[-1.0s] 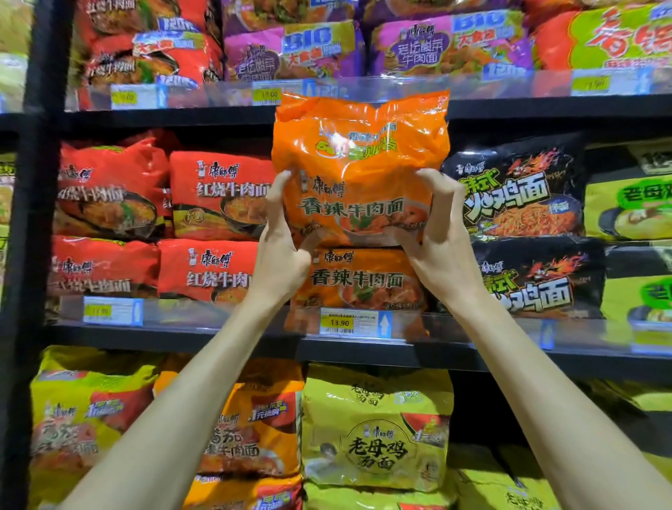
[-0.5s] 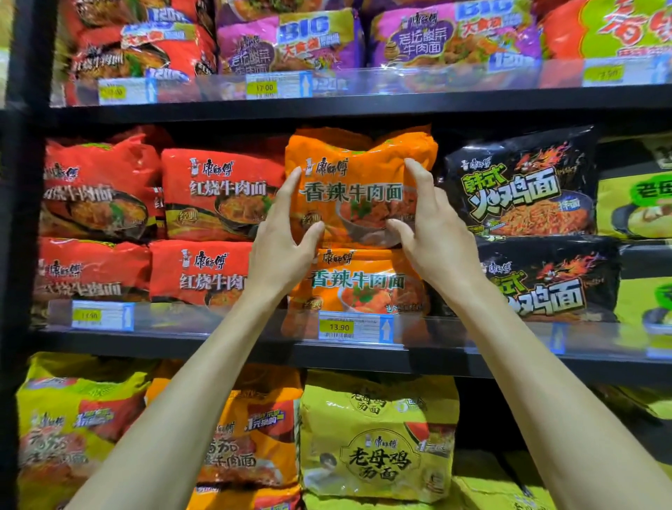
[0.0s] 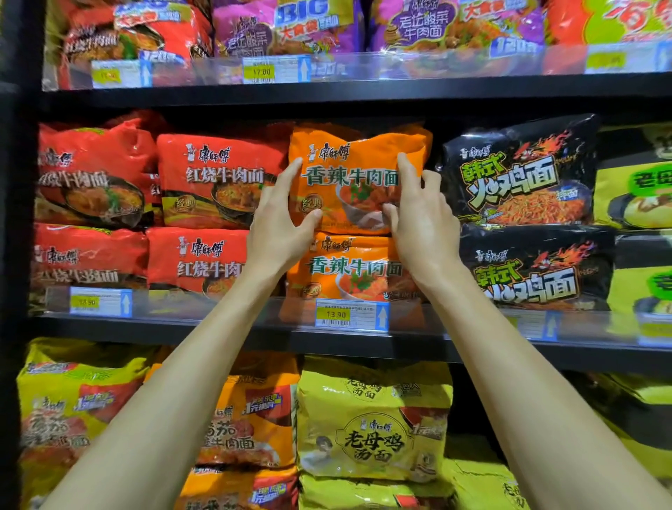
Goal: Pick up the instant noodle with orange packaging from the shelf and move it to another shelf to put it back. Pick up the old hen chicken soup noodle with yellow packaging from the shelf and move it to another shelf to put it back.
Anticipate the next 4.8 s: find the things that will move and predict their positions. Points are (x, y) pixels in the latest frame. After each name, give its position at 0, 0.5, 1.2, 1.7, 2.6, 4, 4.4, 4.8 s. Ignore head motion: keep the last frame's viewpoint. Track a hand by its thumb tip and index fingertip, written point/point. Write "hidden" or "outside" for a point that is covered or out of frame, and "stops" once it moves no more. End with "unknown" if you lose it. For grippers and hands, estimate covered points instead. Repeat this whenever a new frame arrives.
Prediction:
left hand: (316, 207)/(295, 155) (312, 215)/(295, 161) (295, 265)/(284, 234) (233, 447)/(235, 382) unknown
right hand: (391, 203)/(407, 153) (395, 209)/(412, 157) (400, 282)/(408, 241) (399, 500)/(401, 420) unknown

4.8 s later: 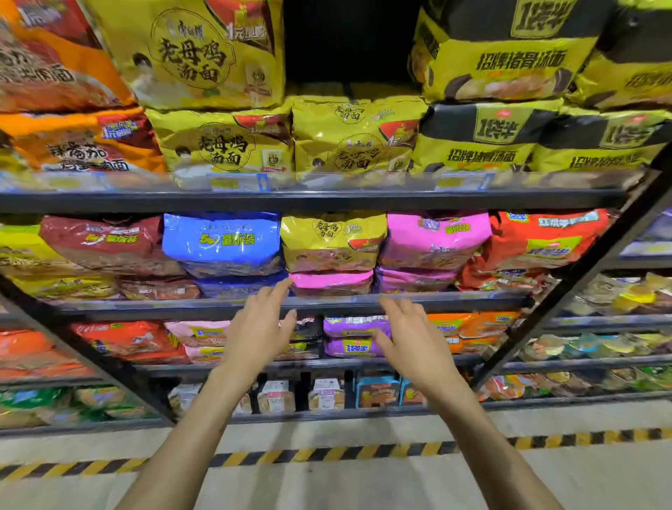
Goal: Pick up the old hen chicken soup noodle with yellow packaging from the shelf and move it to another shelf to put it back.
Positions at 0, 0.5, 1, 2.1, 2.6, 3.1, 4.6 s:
yellow chicken soup noodle pack: (332, 243) (333, 239) (333, 249) (334, 268) (331, 296) (340, 254) (363, 41)
left hand: (295, 312)/(289, 277) (312, 274)/(287, 225) (315, 277)/(286, 233) (306, 295)/(281, 249) (282, 331)/(266, 275) (273, 302)/(247, 238) (310, 98)/(293, 32)
right hand: (374, 327)/(379, 293) (362, 271)/(375, 221) (348, 272)/(373, 221) (360, 295)/(376, 237) (360, 326)/(390, 250) (361, 315)/(414, 211) (385, 87)/(438, 9)

